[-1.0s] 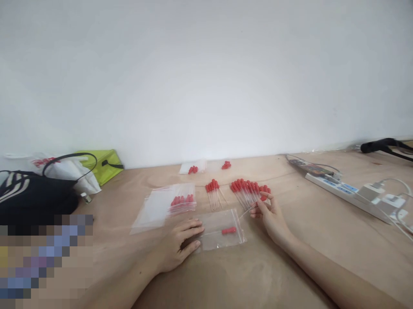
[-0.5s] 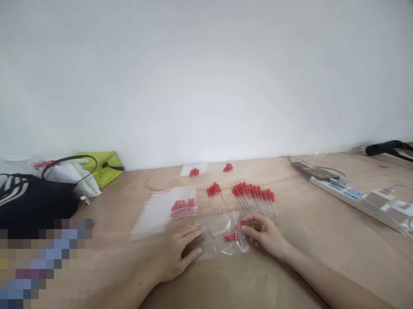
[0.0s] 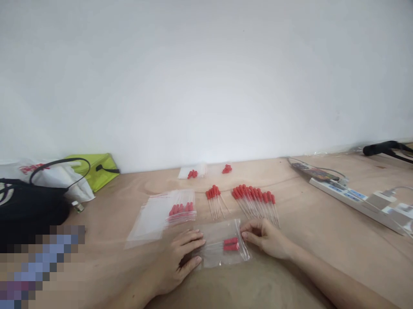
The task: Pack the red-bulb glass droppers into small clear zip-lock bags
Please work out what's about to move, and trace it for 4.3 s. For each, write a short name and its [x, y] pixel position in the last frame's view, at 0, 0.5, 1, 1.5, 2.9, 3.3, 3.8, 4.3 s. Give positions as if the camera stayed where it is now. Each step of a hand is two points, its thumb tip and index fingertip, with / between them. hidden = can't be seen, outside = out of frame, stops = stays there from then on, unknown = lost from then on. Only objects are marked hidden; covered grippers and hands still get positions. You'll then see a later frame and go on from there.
red-bulb glass dropper: hidden [234, 196] [256, 213] [256, 218] [219, 240] stops
red-bulb glass dropper: hidden hidden hidden hidden hidden [235, 192] [258, 217] [238, 226]
right hand: [243, 232]/[240, 239] [241, 196]/[238, 194] [255, 200]/[257, 193] [257, 211]/[264, 206] [224, 199]/[223, 195] [238, 200]/[236, 193] [254, 212]/[267, 202] [247, 220]/[252, 218]

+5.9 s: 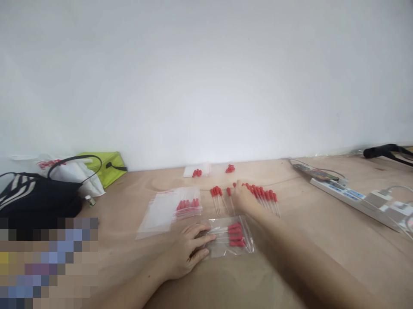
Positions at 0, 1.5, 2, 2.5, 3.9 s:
clear zip-lock bag: [226, 237] [224, 235] [224, 235] [224, 235] [201, 226]
red-bulb glass dropper: [228, 245] [228, 245] [228, 245] [228, 245] [191, 231]
red-bulb glass dropper: [228, 239] [228, 239] [228, 239] [228, 239] [196, 227]
red-bulb glass dropper: [226, 233] [226, 233] [226, 233] [226, 233] [200, 224]
red-bulb glass dropper: [226, 227] [226, 227] [226, 227] [226, 227] [204, 221]
red-bulb glass dropper: hidden [259, 217] [245, 223] [225, 225] [209, 217]
left hand: [206, 251]/[218, 240] [205, 251]/[217, 237] [206, 250]/[217, 233] [205, 251]/[215, 232] [204, 216]/[199, 212]

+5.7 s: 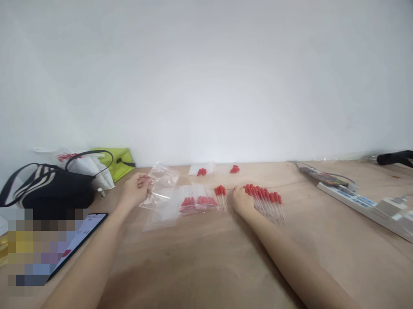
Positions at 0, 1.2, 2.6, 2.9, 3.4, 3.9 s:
clear zip-lock bag: hidden [221, 248] [229, 239] [228, 238] stops
red-bulb glass dropper: hidden [259, 220] [242, 237] [235, 243] [232, 237] [232, 237]
right hand: [240, 195]/[237, 193] [259, 215]/[264, 206] [253, 240]/[254, 235] [252, 239]/[250, 254] [237, 204]/[235, 203] unknown

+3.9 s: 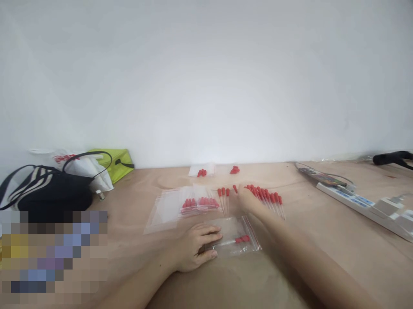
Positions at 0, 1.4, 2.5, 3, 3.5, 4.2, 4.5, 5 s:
red-bulb glass dropper: hidden [228, 198] [231, 193] [273, 212] [267, 217] [244, 226] [236, 229] [233, 230]
left hand: [216, 255]/[225, 239] [213, 249]/[223, 236] [214, 251]/[225, 240] [214, 249]/[226, 240] [214, 249]/[226, 234] [214, 250]/[223, 229] [215, 250]/[224, 230] [214, 250]/[225, 238]

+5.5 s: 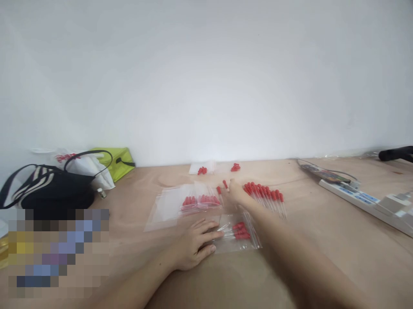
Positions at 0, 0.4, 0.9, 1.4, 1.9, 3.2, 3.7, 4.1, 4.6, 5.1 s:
red-bulb glass dropper: hidden [264, 206] [262, 210] [254, 213] [241, 224] [232, 224] stops
red-bulb glass dropper: hidden [220, 196] [220, 196] [220, 196] [220, 196] [245, 185] [264, 209] [264, 214] [250, 218] [234, 222]

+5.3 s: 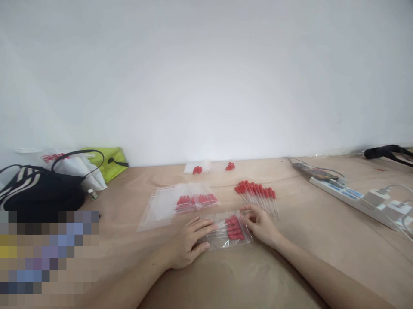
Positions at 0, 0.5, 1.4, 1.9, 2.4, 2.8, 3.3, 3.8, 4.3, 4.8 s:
clear zip-lock bag: [225, 230] [226, 230] [231, 192] [214, 191] stops
clear zip-lock bag: hidden hidden [166, 204] [160, 204] [205, 226] [213, 234] [218, 238] [217, 237] stops
red-bulb glass dropper: hidden hidden hidden hidden hidden hidden [247, 186] [253, 214] [254, 213] [243, 216]
left hand: [208, 245]/[219, 228] [208, 246]/[220, 232] [164, 201]/[157, 199] [147, 201]/[144, 197] [194, 212]/[193, 208] [212, 245]/[214, 229] [213, 259]/[222, 234] [208, 250]/[214, 238] [208, 252]/[216, 235] [208, 252]/[214, 229]
right hand: [239, 218]/[240, 212] [242, 212]/[240, 214] [247, 187]/[247, 189] [223, 204]/[230, 202] [256, 207]/[259, 210] [248, 193]/[251, 196] [248, 190]/[251, 198] [249, 213]/[253, 195] [250, 208]/[260, 198] [249, 209]/[251, 207]

